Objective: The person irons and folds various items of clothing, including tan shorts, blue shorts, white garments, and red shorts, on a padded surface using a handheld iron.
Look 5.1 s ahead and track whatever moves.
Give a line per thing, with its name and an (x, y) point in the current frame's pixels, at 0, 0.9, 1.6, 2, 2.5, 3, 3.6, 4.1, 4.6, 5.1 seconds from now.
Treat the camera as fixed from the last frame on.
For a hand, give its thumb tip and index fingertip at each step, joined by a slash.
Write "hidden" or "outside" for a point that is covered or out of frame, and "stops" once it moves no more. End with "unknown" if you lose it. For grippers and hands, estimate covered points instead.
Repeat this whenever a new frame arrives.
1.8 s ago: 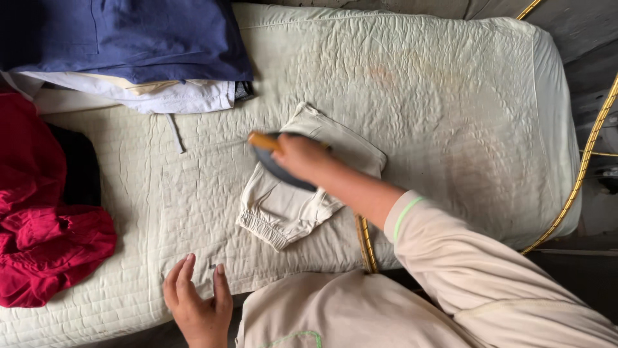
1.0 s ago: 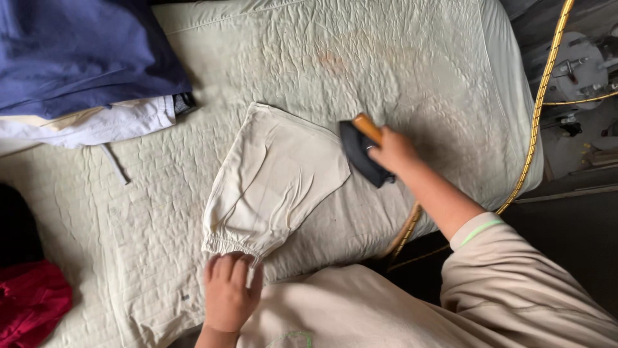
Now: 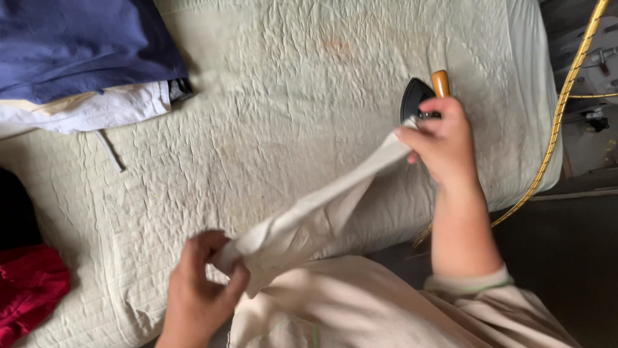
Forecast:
black iron with wooden handle: (425, 102) (425, 115) (261, 175) (388, 146) (414, 135) stops
light tan shorts: (314, 215) (275, 157) (275, 157) (277, 163) (273, 164) (207, 137) (9, 31) outside stops
red shorts: (29, 288) (29, 288) (29, 288) (29, 288) (29, 288) (29, 288) (29, 288) outside (154, 268) (281, 185)
left hand: (241, 272)/(226, 243) (218, 239)/(179, 220) (199, 260)/(165, 250) (218, 223)/(208, 224) (228, 217)/(218, 221) (92, 162)/(96, 151) outside (22, 261)/outside (148, 271)/(156, 262) (190, 232)/(184, 228)
right hand: (401, 136)/(424, 115) (435, 111)/(450, 88) (241, 179)/(254, 173) (390, 136)/(400, 128) (339, 169)/(356, 160) (306, 97)/(291, 74) (170, 120)/(185, 87) (229, 180)/(226, 164) (205, 238)/(214, 229) (344, 145)/(348, 140)

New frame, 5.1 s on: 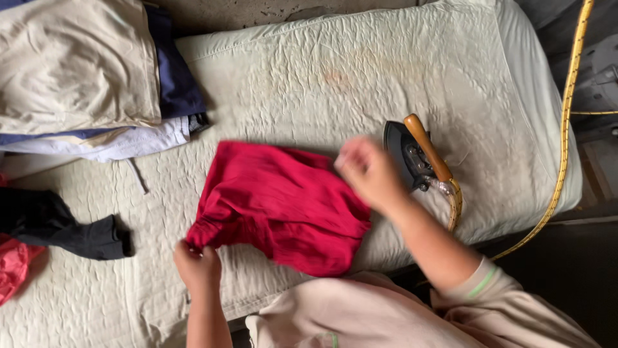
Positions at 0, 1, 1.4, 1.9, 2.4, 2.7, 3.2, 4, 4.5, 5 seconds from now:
red shorts: (285, 205) (245, 250) (281, 249) (289, 252) (324, 141) (259, 154) (278, 173) (281, 107) (291, 158) (292, 160)
left hand: (203, 251)/(199, 247) (141, 282)/(123, 292) (168, 313)/(194, 297) (173, 330)/(158, 324) (264, 240)/(253, 243) (245, 234)/(232, 237) (225, 236)/(210, 248) (221, 183)/(205, 191) (286, 214)/(271, 190) (315, 201)/(301, 171)
right hand: (341, 166)/(345, 161) (388, 206)/(403, 180) (399, 229)/(383, 228) (453, 204)/(441, 163) (247, 6)/(263, 17) (271, 162)/(266, 145) (377, 201)/(387, 184) (384, 152)/(396, 144) (338, 209)/(345, 181) (338, 175)/(346, 148)

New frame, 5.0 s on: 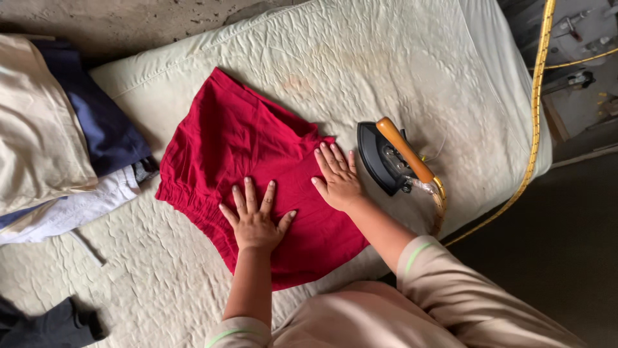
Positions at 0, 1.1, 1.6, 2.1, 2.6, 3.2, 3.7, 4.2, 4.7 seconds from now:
black iron with wooden handle: (388, 156) (278, 204) (273, 250) (332, 232) (268, 273) (254, 224) (283, 167) (234, 293) (339, 256)
red shorts: (261, 179) (240, 188) stops
left hand: (294, 219)/(272, 188) (215, 318)/(203, 319) (197, 338)/(189, 338) outside outside outside unknown
right hand: (312, 184)/(316, 154) (262, 200)/(278, 194) (265, 244)/(279, 236) (332, 211)/(341, 213) (262, 272)/(276, 260) (254, 211)/(267, 198) (274, 147)/(286, 141) (232, 303)/(242, 283) (337, 253)/(343, 243)

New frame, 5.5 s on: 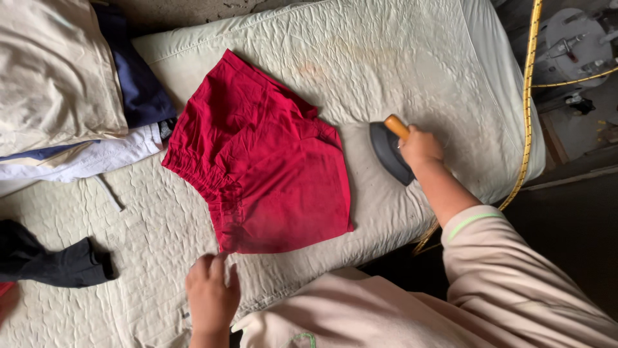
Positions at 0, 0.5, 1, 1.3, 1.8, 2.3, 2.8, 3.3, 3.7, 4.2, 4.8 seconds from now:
black iron with wooden handle: (395, 151) (406, 140) (406, 140) (406, 140) (406, 140) (406, 140) (406, 140) (406, 140) (406, 140) (402, 138) (266, 202)
red shorts: (263, 159) (263, 159) (289, 213) (277, 207) (255, 115) (282, 201) (288, 196) (285, 197) (286, 197) (267, 203) (267, 203)
left hand: (230, 275)/(224, 257) (246, 263)/(249, 257) (232, 271)/(236, 261) (235, 246)/(217, 235) (212, 222)/(208, 201) (282, 225)/(250, 199) (293, 232)/(257, 203) (279, 228)/(240, 207) (282, 214)/(240, 197) (239, 242)/(200, 233) (251, 306)/(229, 296)
right hand: (400, 145)/(408, 138) (358, 238)/(344, 225) (327, 156)/(321, 158) (273, 141)/(263, 140) (369, 110)/(344, 112) (315, 208)/(318, 176) (357, 178)/(368, 178) (369, 198)/(367, 195) (348, 187)/(346, 178) (388, 146)/(408, 118) (264, 207)/(279, 199)

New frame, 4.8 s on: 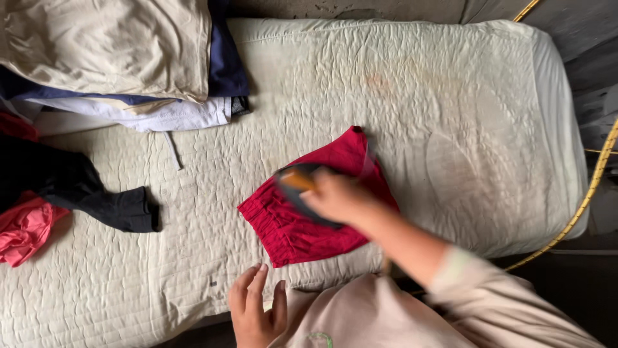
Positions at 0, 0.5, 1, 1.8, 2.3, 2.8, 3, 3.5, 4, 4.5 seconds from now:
black iron with wooden handle: (313, 194) (348, 148) (308, 203) (298, 226) (333, 184) (239, 219) (235, 211) (302, 215) (322, 225) (424, 174)
red shorts: (309, 205) (309, 205) (309, 205) (309, 205) (309, 205) (309, 205) (309, 205) (309, 205) (309, 205) (297, 197)
left hand: (280, 289)/(263, 274) (178, 310)/(156, 307) (152, 307)/(126, 307) (178, 306)/(156, 305) (165, 302)/(149, 298) (144, 313)/(119, 311) (138, 316)/(109, 317) (106, 331)/(80, 327) (163, 299)/(133, 295) (260, 261)/(245, 267)
right hand: (306, 200)/(320, 195) (344, 131)/(352, 140) (300, 204)/(315, 202) (291, 231)/(306, 225) (334, 174)/(346, 178) (232, 224)/(243, 217) (226, 214)/(235, 210) (307, 216)/(311, 208) (334, 246)/(327, 228) (428, 167)/(440, 160)

